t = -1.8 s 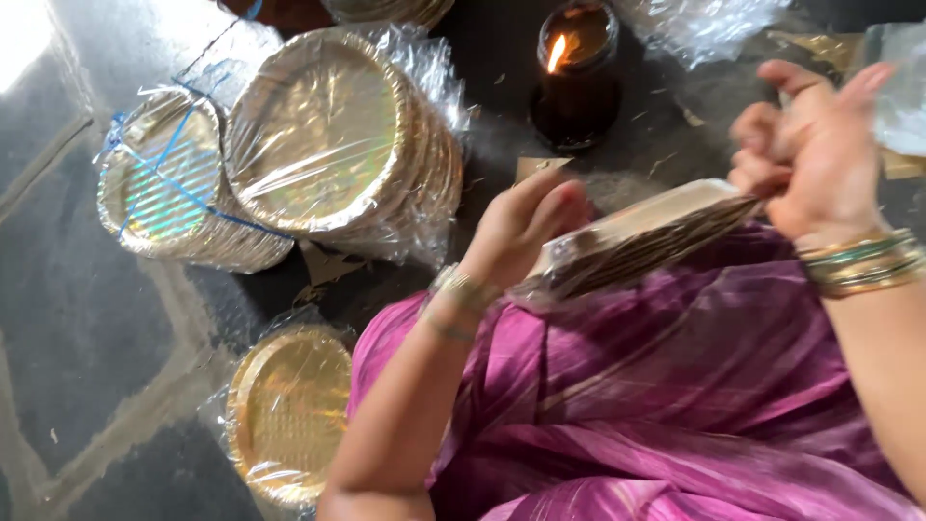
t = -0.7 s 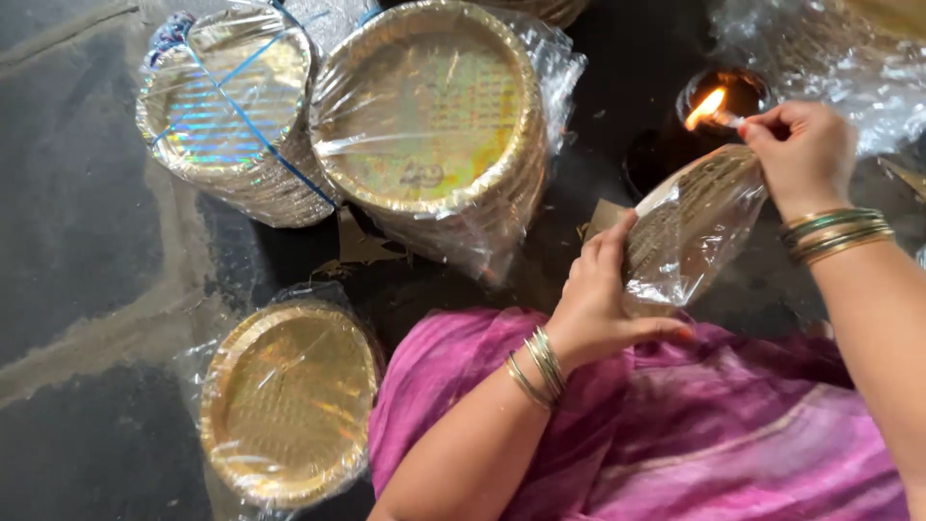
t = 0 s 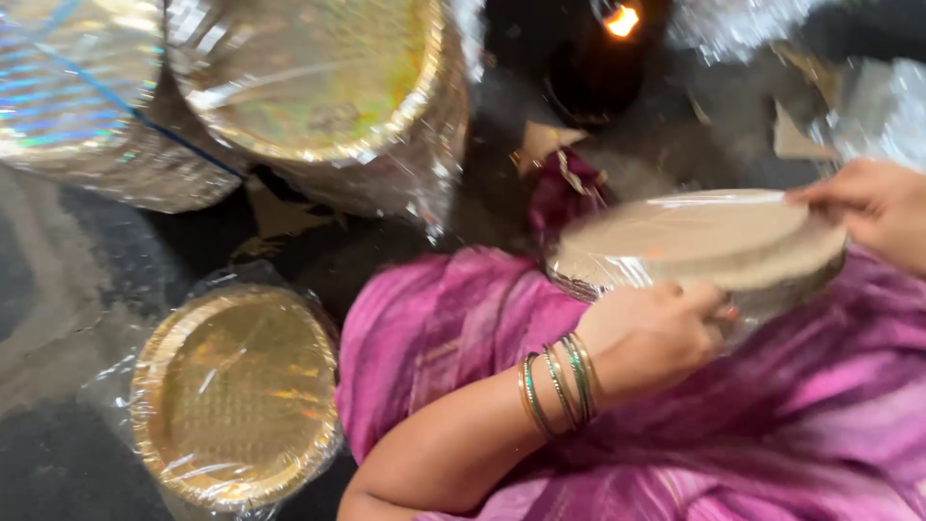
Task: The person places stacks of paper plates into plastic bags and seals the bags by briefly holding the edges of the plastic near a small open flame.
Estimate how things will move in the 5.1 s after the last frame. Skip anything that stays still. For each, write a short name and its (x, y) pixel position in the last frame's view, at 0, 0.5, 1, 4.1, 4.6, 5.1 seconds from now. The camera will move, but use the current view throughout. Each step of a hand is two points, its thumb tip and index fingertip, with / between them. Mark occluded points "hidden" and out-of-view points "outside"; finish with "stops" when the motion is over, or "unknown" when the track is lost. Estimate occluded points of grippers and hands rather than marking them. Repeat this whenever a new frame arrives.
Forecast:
bagged pack of gold paper plates: (702, 249) (696, 254) (603, 179) hidden (320, 63) (320, 63)
bagged pack of gold paper plates: (236, 397) (236, 397) (236, 397) (238, 324) (253, 325) (602, 192)
left hand: (711, 316)/(714, 303) (731, 337)/(734, 321) (572, 179)/(525, 133) (318, 345)/(280, 331) (243, 417)/(201, 412) (455, 261)/(400, 187)
right hand: (824, 201)/(797, 185) (732, 322)/(728, 302) (647, 53)/(653, 58) unknown

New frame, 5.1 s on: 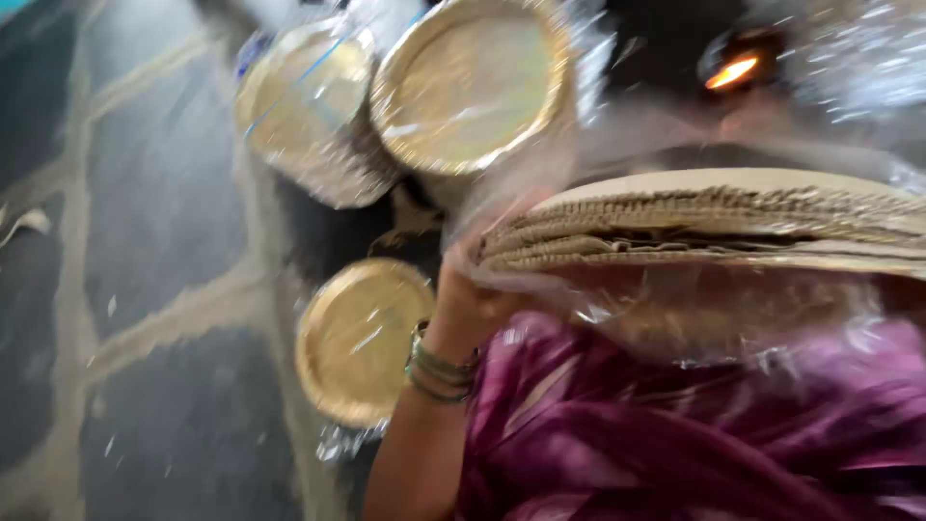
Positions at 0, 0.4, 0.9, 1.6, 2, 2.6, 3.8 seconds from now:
bagged pack of gold paper plates: (709, 232) (698, 252) (723, 262) (799, 323) (759, 248) (696, 199) (758, 300)
left hand: (537, 272)/(500, 198) (610, 255)/(623, 215) (609, 259)/(605, 220) outside (826, 174)/(810, 194) (656, 278)/(619, 176) (757, 288)/(734, 286)
right hand: (870, 302)/(864, 260) (847, 303)/(815, 244) (925, 253)/(830, 240) outside (890, 200)/(886, 198) (745, 85)/(752, 86) (790, 310)/(798, 301)

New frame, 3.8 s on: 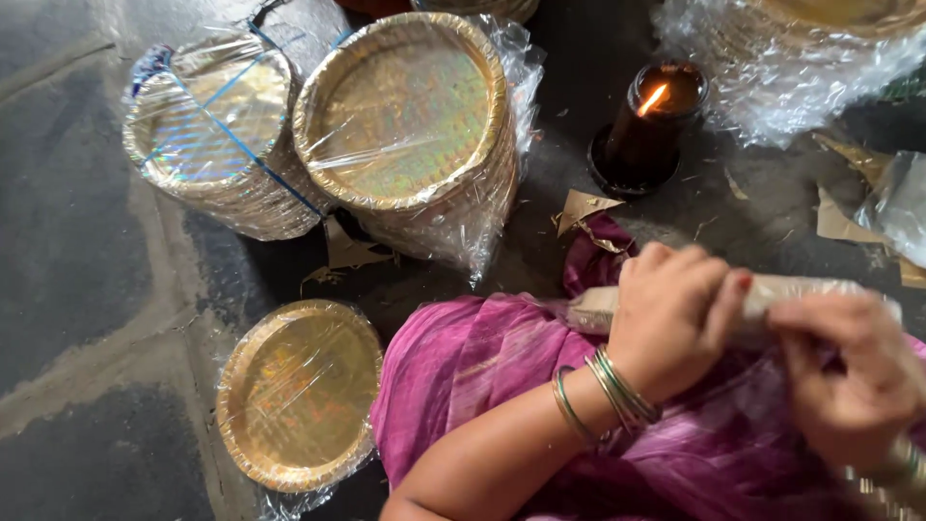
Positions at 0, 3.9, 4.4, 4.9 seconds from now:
bagged pack of gold paper plates: (738, 307) (433, 86) stops
bagged pack of gold paper plates: (299, 395) (729, 242) (771, 246) (809, 297)
left hand: (746, 294)/(723, 294) (568, 277)/(582, 233) (581, 262)/(557, 251) (821, 255)/(826, 202)

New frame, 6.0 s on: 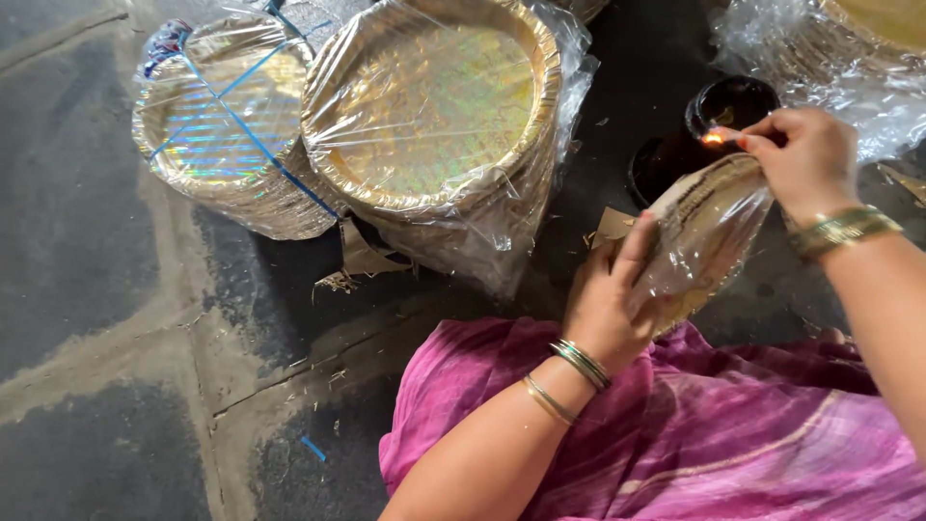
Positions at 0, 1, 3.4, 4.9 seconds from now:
bagged pack of gold paper plates: (697, 239) (747, 307) (393, 110) (393, 110)
left hand: (660, 305)/(642, 211) (772, 303)/(753, 302) (570, 230)/(571, 170) (562, 279)/(547, 235)
right hand: (749, 143)/(757, 143) (816, 320)/(824, 320) (703, 378)/(710, 355) (716, 421)/(713, 387)

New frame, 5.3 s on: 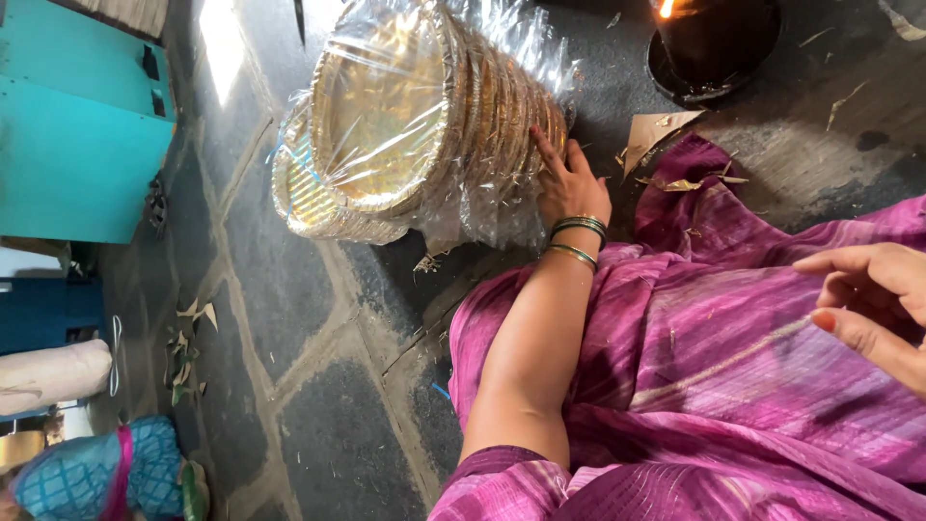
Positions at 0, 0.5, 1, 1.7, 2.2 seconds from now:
left hand: (601, 180)/(567, 136) (578, 161)/(538, 111) (554, 152)/(520, 108) (585, 139)/(566, 87) (574, 135)/(569, 118)
right hand: (824, 319)/(812, 271) (821, 311)/(815, 270) (813, 304)/(807, 262) (815, 234)/(788, 200) (697, 84)/(698, 51)

